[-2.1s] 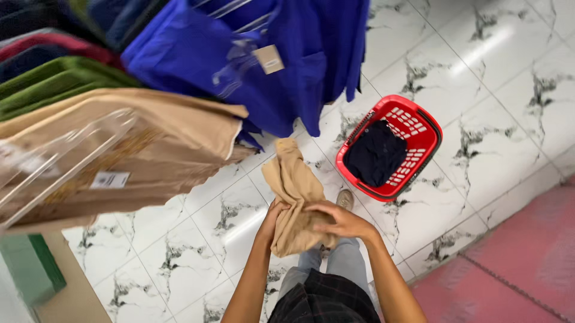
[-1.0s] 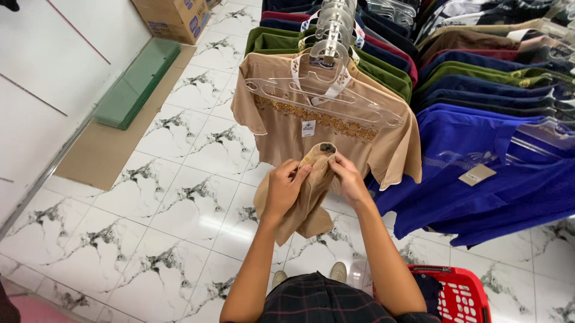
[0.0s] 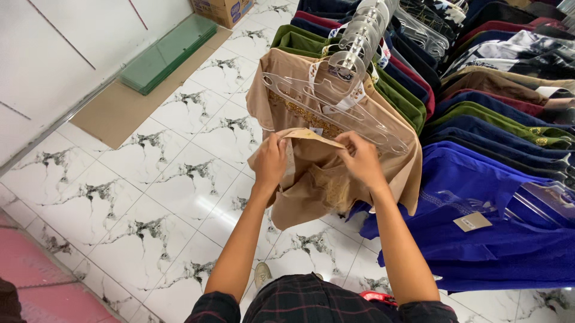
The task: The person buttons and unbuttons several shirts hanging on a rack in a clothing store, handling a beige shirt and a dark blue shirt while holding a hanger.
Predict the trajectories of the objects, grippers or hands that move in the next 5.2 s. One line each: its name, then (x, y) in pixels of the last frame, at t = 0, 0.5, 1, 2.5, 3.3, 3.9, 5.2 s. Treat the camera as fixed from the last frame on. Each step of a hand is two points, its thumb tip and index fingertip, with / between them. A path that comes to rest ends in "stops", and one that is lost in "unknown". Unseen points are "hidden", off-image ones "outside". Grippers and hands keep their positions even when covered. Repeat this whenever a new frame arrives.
beige shirt with gold patterned chest: (310, 179) (298, 172) (280, 175) (251, 163) (227, 168) (250, 171) (319, 150)
clear plastic hanger: (334, 108) (334, 108) (335, 114) (272, 159) (269, 156) (267, 139) (349, 95)
left hand: (285, 142)/(281, 148) (289, 124)/(289, 131) (282, 118)/(280, 122) (250, 142)/(250, 125) (224, 140)/(238, 136) (231, 137)/(238, 133) (310, 91)/(306, 88)
right hand: (335, 154)/(332, 142) (357, 119)/(360, 114) (356, 118)/(357, 116) (279, 169)/(277, 165) (271, 169)/(277, 167) (309, 165)/(311, 162) (374, 122)/(376, 121)

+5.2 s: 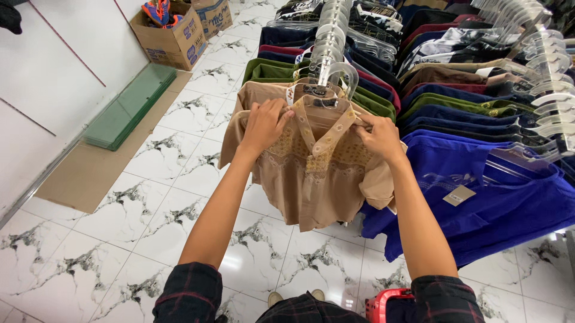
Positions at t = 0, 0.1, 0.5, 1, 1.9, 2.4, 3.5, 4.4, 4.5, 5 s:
beige shirt with gold patterned chest: (313, 163) (315, 158) (312, 154) (311, 149) (304, 150) stops
clear plastic hanger: (327, 109) (327, 100) (312, 98) (313, 110) stops
left hand: (293, 113)/(288, 111) (294, 104)/(288, 104) (287, 106)/(280, 104) (281, 122)/(274, 112) (296, 164)/(294, 160) (301, 170)/(300, 169) (298, 172)/(302, 168) (299, 166)/(297, 163) (298, 169)/(295, 164) (297, 174)/(295, 171)
right hand: (355, 128)/(356, 126) (355, 121)/(356, 119) (344, 121)/(343, 121) (342, 132)/(350, 113) (305, 166)/(306, 164) (307, 169)/(305, 189) (295, 168)/(304, 167) (310, 173)/(312, 174) (308, 174)/(310, 174) (306, 176)/(302, 178)

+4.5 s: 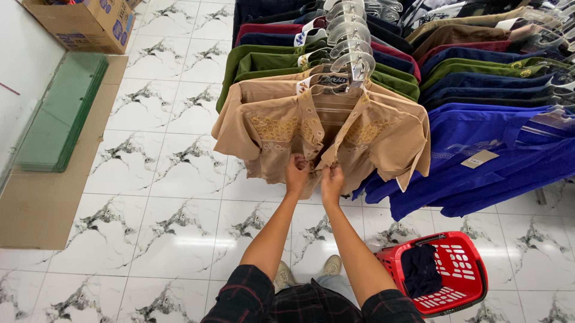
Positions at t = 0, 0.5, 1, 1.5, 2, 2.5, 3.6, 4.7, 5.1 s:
left hand: (310, 162)/(305, 157) (312, 170)/(310, 167) (317, 175)/(313, 174) (313, 176)/(312, 172) (315, 177)/(314, 173) (316, 183)/(315, 175) (309, 175)/(311, 173) (312, 168)/(312, 164) (318, 156)/(318, 155)
right hand: (325, 168)/(327, 166) (324, 170)/(319, 173) (317, 175)/(317, 175) (317, 179)/(320, 177) (317, 178)/(319, 175) (318, 177)/(318, 173) (311, 178)/(314, 173) (324, 162)/(329, 159) (324, 164)/(327, 161)

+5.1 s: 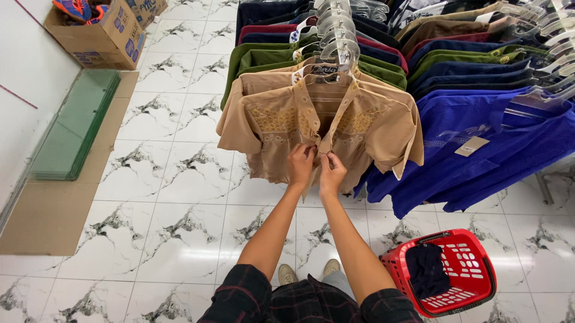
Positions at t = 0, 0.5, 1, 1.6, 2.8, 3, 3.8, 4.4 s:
left hand: (314, 147)/(314, 145) (312, 149)/(312, 147) (312, 149)/(313, 147) (312, 152)/(315, 149) (313, 150)/(310, 151) (309, 143)/(308, 141) (316, 137)/(317, 134) (319, 140)/(319, 135)
right hand: (320, 154)/(323, 152) (318, 152)/(320, 150) (317, 154)/(319, 151) (317, 155)/(317, 150) (316, 142)/(330, 138) (323, 140)/(325, 137) (325, 140)/(324, 137) (323, 145)/(321, 136)

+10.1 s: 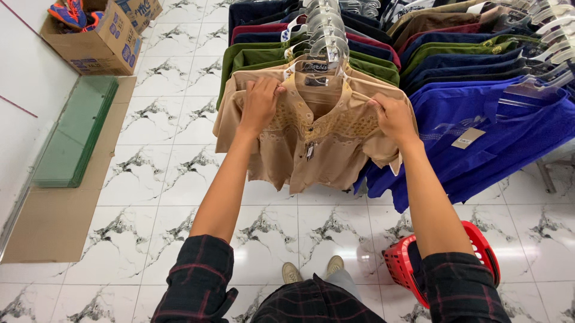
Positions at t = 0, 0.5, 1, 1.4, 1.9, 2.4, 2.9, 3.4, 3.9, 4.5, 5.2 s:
beige shirt with gold patterned chest: (312, 133) (309, 134) (321, 132) (323, 135) (316, 135) (316, 133) (320, 133) (308, 134) (311, 135) (322, 136) (316, 133)
left hand: (288, 93)/(279, 92) (333, 117)/(338, 112) (399, 131)/(409, 115) (407, 124)/(402, 117) (400, 126)/(401, 119) (264, 138)/(263, 133) (239, 111)/(229, 98) (207, 127)/(204, 135) (185, 134)/(190, 138) (263, 187)/(265, 189) (241, 152)/(240, 155)
right hand: (367, 103)/(371, 107) (394, 134)/(402, 127) (417, 166)/(425, 170) (436, 156)/(438, 156) (431, 155)/(430, 152) (366, 179)/(364, 180) (247, 112)/(238, 99) (253, 108)/(248, 100) (251, 109)/(242, 99) (336, 181)/(336, 176) (383, 160)/(385, 158)

